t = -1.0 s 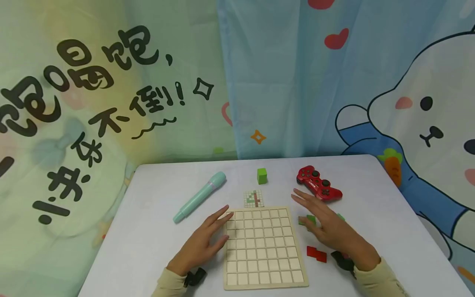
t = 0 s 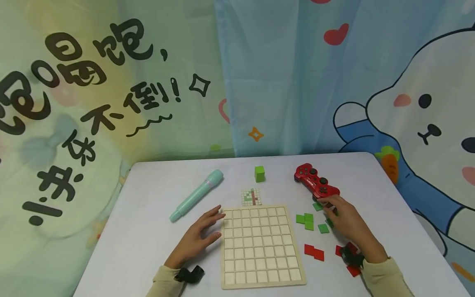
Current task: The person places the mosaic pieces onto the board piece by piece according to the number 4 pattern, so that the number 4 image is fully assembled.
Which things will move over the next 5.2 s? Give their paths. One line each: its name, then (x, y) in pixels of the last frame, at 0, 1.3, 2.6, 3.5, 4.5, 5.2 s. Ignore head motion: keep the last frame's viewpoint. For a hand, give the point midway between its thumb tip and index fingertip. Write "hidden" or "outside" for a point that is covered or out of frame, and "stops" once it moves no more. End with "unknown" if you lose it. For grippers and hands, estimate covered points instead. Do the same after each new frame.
green square mosaic tile: (318, 206) (319, 208) (274, 209) (263, 211) stops
right hand: (323, 203) (320, 207) (278, 209) (267, 211) (330, 192) (336, 207)

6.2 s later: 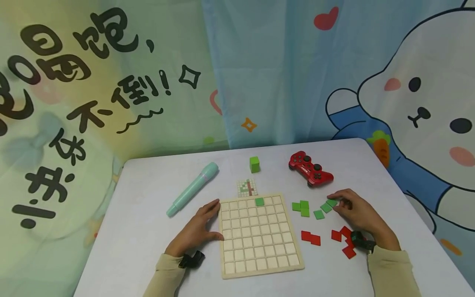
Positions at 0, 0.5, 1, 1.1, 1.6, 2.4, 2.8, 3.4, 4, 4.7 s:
green square mosaic tile: (332, 202) (330, 202) (326, 199) (320, 197) (269, 204) (252, 211) stops
right hand: (333, 201) (333, 202) (327, 199) (321, 197) (272, 204) (256, 210) (255, 210) (298, 190) (300, 203) (299, 204)

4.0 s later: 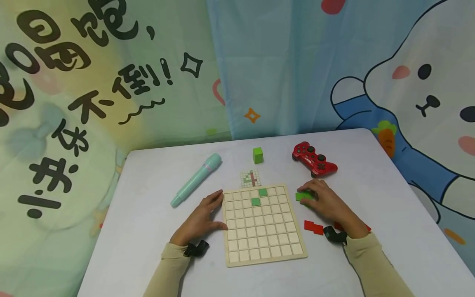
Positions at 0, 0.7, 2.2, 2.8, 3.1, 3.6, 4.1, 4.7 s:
lime green square mosaic tile: (300, 196) (300, 196) (268, 198) (253, 207) (249, 211) stops
right hand: (303, 195) (302, 196) (272, 196) (256, 207) (253, 209) (251, 210) (251, 212) (280, 187)

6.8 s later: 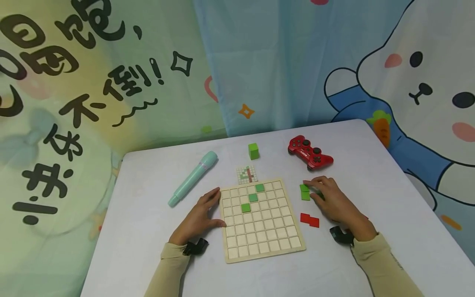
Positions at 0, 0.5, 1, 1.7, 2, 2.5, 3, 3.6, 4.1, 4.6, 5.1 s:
lime green square mosaic tile: (304, 188) (307, 192) (300, 190) (249, 208) (245, 210) (240, 219) stops
right hand: (311, 188) (312, 191) (303, 189) (254, 207) (249, 208) (244, 217) (242, 219) (244, 221) (273, 197) (328, 184) (328, 190)

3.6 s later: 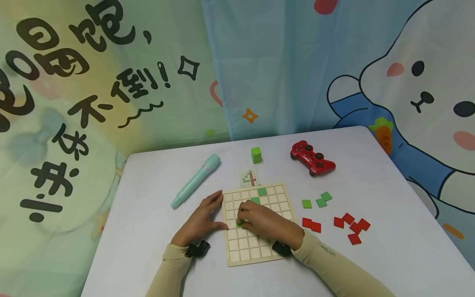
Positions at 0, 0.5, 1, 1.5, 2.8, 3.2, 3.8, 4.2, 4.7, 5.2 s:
green square mosaic tile: (327, 196) (327, 196) (327, 196) (327, 197) (276, 213) (249, 229) (243, 232) stops
right hand: (246, 224) (275, 201) (330, 189) (331, 195) (280, 212) (254, 228) (247, 231) (247, 232) (247, 233) (279, 206)

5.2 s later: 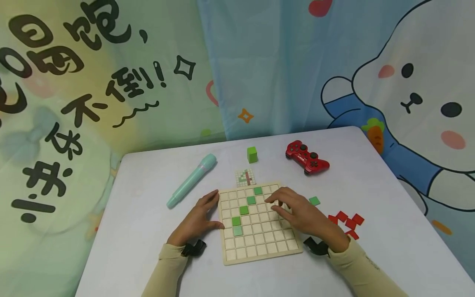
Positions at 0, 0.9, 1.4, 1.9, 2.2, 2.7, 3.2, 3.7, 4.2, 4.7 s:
lime green square mosaic tile: (302, 202) (302, 202) (302, 202) (279, 212) (260, 221) (246, 229) stops
right hand: (274, 205) (310, 199) (309, 200) (286, 210) (268, 221) (255, 227) (253, 228) (250, 228) (266, 210) (317, 196)

